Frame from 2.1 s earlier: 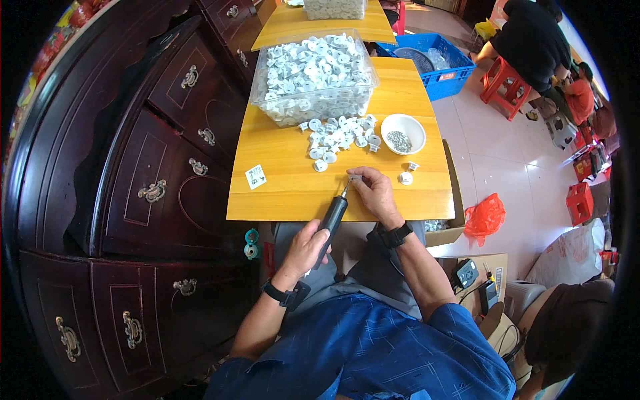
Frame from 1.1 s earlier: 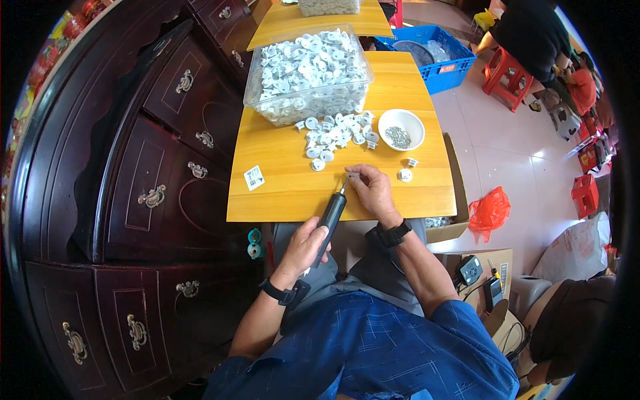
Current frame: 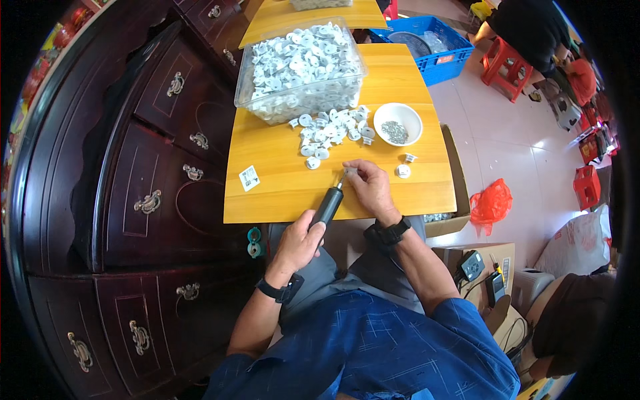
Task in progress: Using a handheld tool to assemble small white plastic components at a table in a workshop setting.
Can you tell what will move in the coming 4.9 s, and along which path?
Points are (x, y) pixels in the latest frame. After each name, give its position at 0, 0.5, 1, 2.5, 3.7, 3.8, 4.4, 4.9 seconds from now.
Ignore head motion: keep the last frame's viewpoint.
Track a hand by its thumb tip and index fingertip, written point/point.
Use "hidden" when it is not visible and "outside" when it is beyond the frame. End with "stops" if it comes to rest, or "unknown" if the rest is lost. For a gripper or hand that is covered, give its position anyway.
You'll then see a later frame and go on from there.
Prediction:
black electric screwdriver: (326, 210) (312, 215) (315, 220) (319, 218) (314, 212) stops
small white plastic component: (350, 171) hidden hidden (391, 170) stops
left hand: (322, 223)/(320, 221) (307, 224)/(313, 228) (309, 231)/(316, 229) (311, 232)/(317, 230) (308, 229)/(314, 227) (308, 230)/(314, 228) (308, 230)/(318, 231) (307, 231)/(300, 219)
right hand: (349, 173)/(347, 165) (356, 171)/(354, 170) (394, 163)/(388, 161) (387, 116)/(392, 114) (337, 160)/(338, 159) (337, 158)/(338, 157) (337, 161)/(338, 159) (332, 165)/(333, 162)

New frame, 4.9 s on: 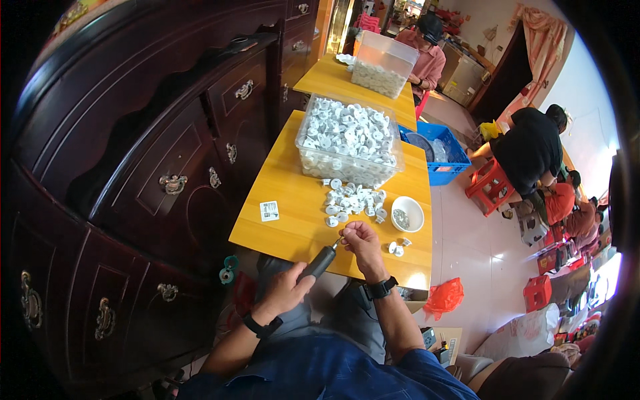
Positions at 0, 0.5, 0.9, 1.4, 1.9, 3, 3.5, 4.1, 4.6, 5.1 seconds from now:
black electric screwdriver: (318, 265) (314, 265) (311, 260) (303, 258) (301, 259) (313, 265) stops
small white plastic component: (332, 221) (332, 221) (332, 221) (332, 221) (331, 224) (340, 234) stops
left hand: (310, 276)/(304, 264) (308, 276)/(311, 277) (306, 274)/(305, 271) (299, 271)/(296, 267) (297, 272)/(296, 270) (309, 277)/(305, 272) (308, 276)/(304, 273) stops
right hand: (346, 229)/(347, 227) (341, 227)/(341, 224) (336, 225)/(336, 222) (340, 222)/(344, 217) (328, 227)/(333, 216) (337, 234)/(336, 230) (337, 233)/(336, 229) (336, 234)/(336, 230) stops

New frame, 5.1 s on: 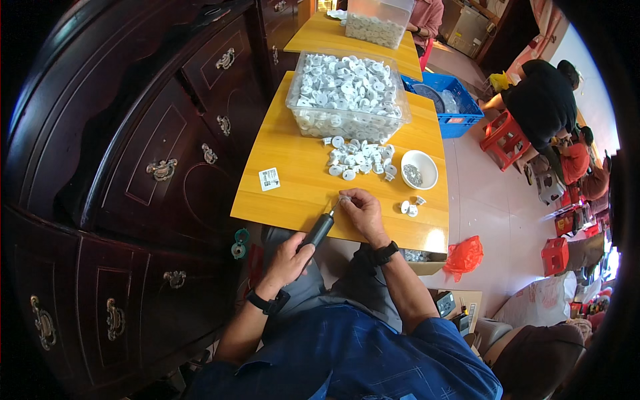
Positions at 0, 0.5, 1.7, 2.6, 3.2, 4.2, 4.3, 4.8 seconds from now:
black electric screwdriver: (317, 233) (316, 233) (292, 222) (294, 230) (316, 249) (300, 240) (300, 241) (306, 239)
small white plastic component: (345, 199) (344, 200) (366, 195) stops
left hand: (312, 245)/(313, 242) (311, 244)/(313, 244) (292, 237)/(282, 232) (292, 246)/(282, 236) (308, 267)/(305, 254) (294, 260)/(292, 247) (292, 260)/(291, 246) (302, 257)/(298, 246)
right hand: (342, 201)/(341, 194) (341, 202)/(341, 195) (365, 196)/(366, 187) (349, 208)/(348, 203) (346, 210)/(343, 206) (338, 202)/(334, 204) (337, 201)/(333, 202) (343, 199)/(339, 200)

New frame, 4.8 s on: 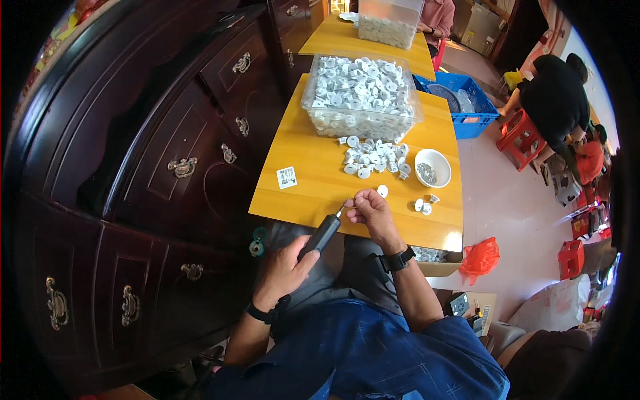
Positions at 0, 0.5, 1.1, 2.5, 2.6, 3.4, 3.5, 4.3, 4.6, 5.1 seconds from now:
black electric screwdriver: (321, 235) (331, 235) (336, 236) (340, 231) (340, 231) (346, 230) (346, 230) (345, 230) (345, 231) (349, 234)
small white plastic component: (382, 191) (382, 191) (382, 191) (377, 191) (377, 191) (375, 199) (376, 198) (376, 199) stops
left hand: (317, 252)/(313, 242) (327, 252)/(325, 241) (330, 251)/(329, 240) (336, 247)/(332, 239) (336, 247)/(333, 239) (343, 246)/(335, 235) unknown
right hand: (358, 197)/(353, 198) (365, 195)/(366, 192) (370, 196)/(369, 193) (377, 194)/(379, 187) (376, 194)/(379, 187) (374, 200)/(373, 193) (374, 200)/(374, 193) (374, 202)/(374, 194) stops

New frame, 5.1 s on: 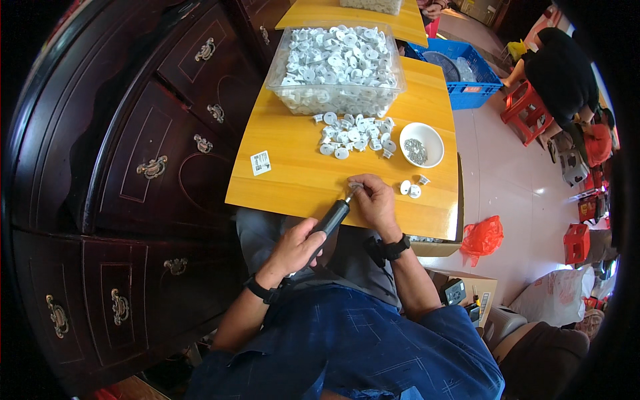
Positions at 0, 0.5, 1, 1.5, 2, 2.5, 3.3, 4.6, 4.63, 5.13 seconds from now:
black electric screwdriver: (329, 221) (309, 221) (297, 230) (300, 232) (305, 233) (315, 232) (335, 237) (334, 244) (334, 244) (329, 237)
small white plastic component: (355, 186) (363, 181) (376, 182) stops
left hand: (325, 233)/(324, 230) (305, 234)/(307, 231) (296, 242)/(295, 239) (299, 245)/(298, 244) (303, 247)/(302, 244) (313, 247)/(312, 241) (332, 255)/(330, 243) (329, 256)/(333, 253) (328, 256)/(333, 254) (326, 252)/(329, 247)
right hand: (356, 187)/(354, 179) (363, 182)/(363, 174) (397, 160)/(398, 156) (415, 145)/(415, 144) (415, 147)/(418, 146) (418, 143)/(418, 140) (377, 195)/(376, 191) (373, 199)/(373, 195) (373, 200)/(373, 195) (360, 197)/(359, 183)

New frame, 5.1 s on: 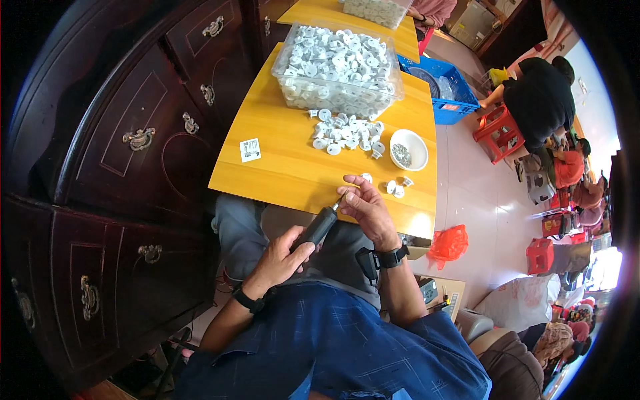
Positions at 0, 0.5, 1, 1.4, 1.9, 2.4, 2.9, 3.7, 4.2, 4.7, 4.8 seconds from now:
small white plastic component: (367, 178) (366, 179) (371, 178) (360, 185) (357, 187) stops
left hand: (314, 244)/(315, 240) (307, 240)/(307, 232) (314, 238)/(313, 230) (319, 237)/(313, 228) (319, 237)/(310, 226) (320, 235)/(312, 225) (320, 235)/(311, 226) (318, 234)/(319, 230) stops
right hand: (349, 193)/(347, 180) (364, 182)/(370, 167) (374, 181)/(369, 170) (357, 186)/(358, 179) (354, 188)/(353, 182) (354, 188)/(354, 182) (353, 189)/(352, 182) stops

